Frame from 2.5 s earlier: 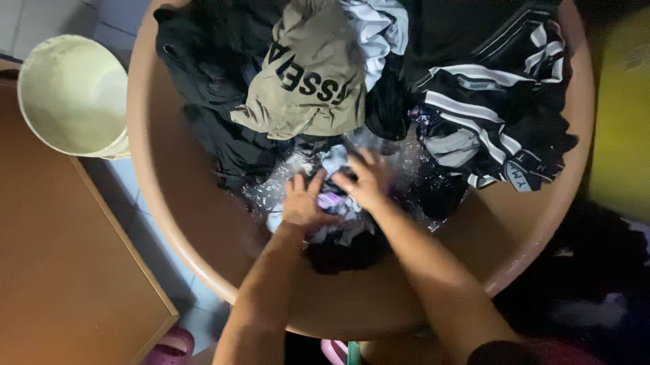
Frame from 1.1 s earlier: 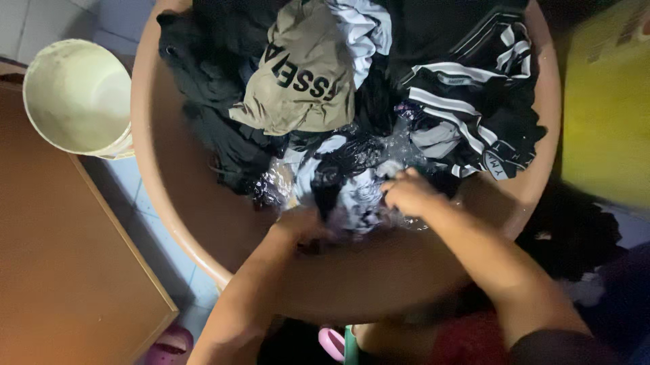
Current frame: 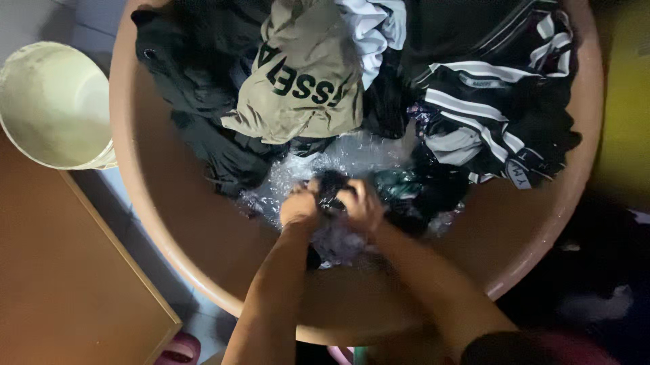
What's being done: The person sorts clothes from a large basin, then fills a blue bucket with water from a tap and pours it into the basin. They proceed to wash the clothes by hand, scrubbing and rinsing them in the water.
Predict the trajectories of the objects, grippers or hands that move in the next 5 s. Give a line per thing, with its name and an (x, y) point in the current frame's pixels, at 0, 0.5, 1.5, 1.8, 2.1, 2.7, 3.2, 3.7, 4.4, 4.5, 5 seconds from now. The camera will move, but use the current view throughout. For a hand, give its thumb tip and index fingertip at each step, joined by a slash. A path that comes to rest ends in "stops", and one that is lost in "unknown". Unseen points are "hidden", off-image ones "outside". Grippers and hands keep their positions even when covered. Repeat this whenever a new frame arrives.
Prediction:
bunch of small wet clothes: (333, 208) (343, 219) (351, 212) (353, 210) (341, 212) (336, 204) (333, 205) (348, 214) (337, 211) stops
left hand: (330, 215)/(311, 186) (315, 216)/(291, 166) (350, 205)/(330, 170) (337, 220)/(327, 187) (334, 198)/(337, 169) (350, 239)/(357, 203) (342, 232)/(348, 188) (313, 208)/(314, 174) (314, 203)/(333, 183) (301, 190)/(319, 170) (285, 194)/(275, 180)
right hand: (332, 205)/(338, 191) (395, 223)/(374, 163) (364, 143)/(372, 157) (400, 165)/(393, 154) (343, 191)/(342, 170) (375, 149)/(370, 136) (363, 173)/(359, 153) (360, 219)/(361, 216) (346, 215)/(348, 178) (345, 209)/(344, 180) (381, 199)/(381, 190)

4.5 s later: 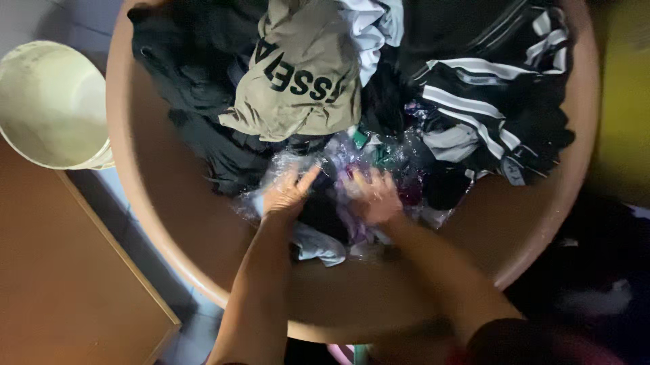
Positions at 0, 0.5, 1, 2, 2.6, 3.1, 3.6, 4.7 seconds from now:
bunch of small wet clothes: (333, 205) (336, 205) (341, 220) (358, 287) (358, 287) (358, 287) (340, 211) (339, 208)
navy shorts with white waistband: hidden hidden (329, 172) (369, 232) (389, 139) outside outside outside
left hand: (301, 187)/(319, 167) (285, 191)/(275, 177) (327, 190)/(330, 178) (336, 216)/(332, 155) (392, 153)/(378, 89) (355, 105)/(341, 71) (329, 232)/(319, 189) (332, 227)/(327, 181)
right hand: (345, 206)/(344, 177) (381, 196)/(381, 187) (340, 168)/(344, 157) (418, 280)/(379, 260) (374, 196)/(442, 96) outside (365, 194)/(356, 175) (352, 196)/(347, 173)

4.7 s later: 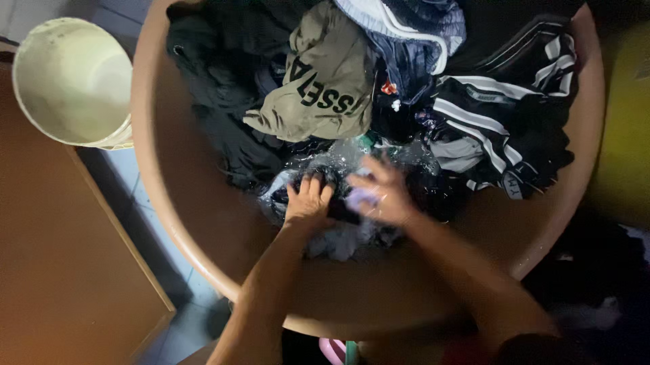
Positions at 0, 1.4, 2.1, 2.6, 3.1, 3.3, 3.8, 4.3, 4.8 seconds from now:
bunch of small wet clothes: (343, 205) (344, 212) (343, 208) (346, 200) (341, 189) (341, 182) (353, 208) (364, 240) (347, 187)
left hand: (335, 222)/(333, 178) (322, 191)/(322, 188) (332, 194)/(334, 178) (333, 177)/(325, 145) (317, 195)/(306, 187) (312, 178)/(303, 182) (311, 208)/(310, 206) (313, 234)/(327, 218) (326, 202)/(327, 184)
right hand: (356, 195)/(352, 173) (351, 159)/(356, 147) (338, 200)/(342, 175) (356, 148)/(355, 137) (352, 208)/(347, 176) (350, 170)/(355, 154) (387, 191)/(382, 195) (419, 272)/(411, 261) (354, 210)/(347, 190)

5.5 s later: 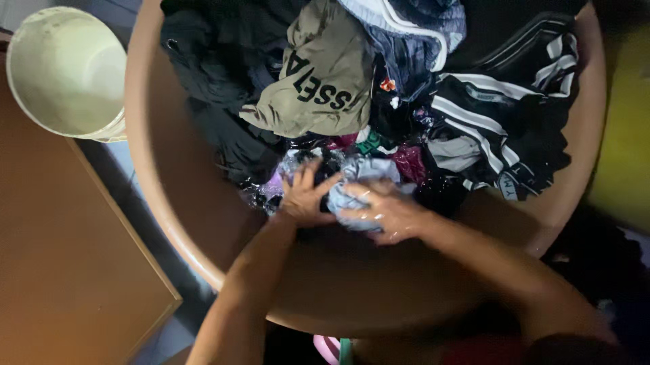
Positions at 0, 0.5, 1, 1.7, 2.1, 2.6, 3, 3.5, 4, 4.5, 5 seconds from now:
bunch of small wet clothes: (343, 188) (336, 183) (340, 194) (342, 195) (332, 197) (344, 195) (342, 189) (341, 192) (358, 205) (395, 214) (395, 214)
left hand: (335, 222)/(344, 170) (329, 200)/(312, 187) (347, 185)/(346, 143) (348, 192)/(342, 164) (326, 222)/(319, 193) (308, 239)/(322, 187) (310, 211)/(308, 183) (346, 209)/(329, 177) (364, 200)/(366, 171) (399, 220)/(404, 187) (431, 230)/(439, 190)
right hand: (369, 226)/(341, 203) (339, 171)/(345, 154) (353, 195)/(346, 182) (355, 172)/(359, 147) (347, 225)/(335, 195) (370, 252)/(358, 234) (359, 218)/(356, 208) (368, 185)/(352, 174) (399, 212)/(384, 191) (468, 243)/(458, 216) (460, 223)/(448, 202)

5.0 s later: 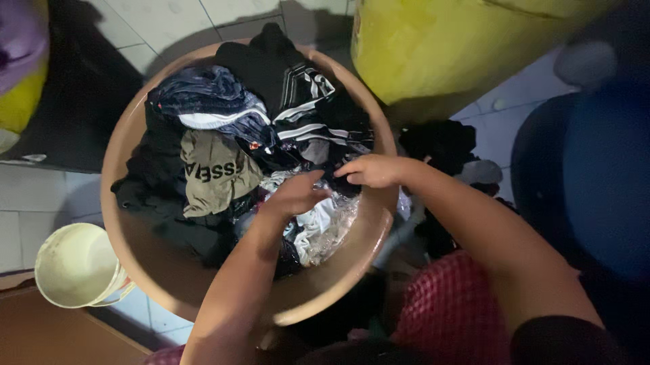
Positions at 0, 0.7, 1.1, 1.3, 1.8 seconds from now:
left hand: (329, 195)/(321, 172) (379, 146)/(371, 129) (482, 113)/(463, 106) (536, 113)/(508, 95) outside/(630, 129)
right hand: (350, 180)/(337, 175) (407, 146)/(387, 143) (557, 88)/(497, 106) (625, 93)/(549, 110) outside/(625, 167)

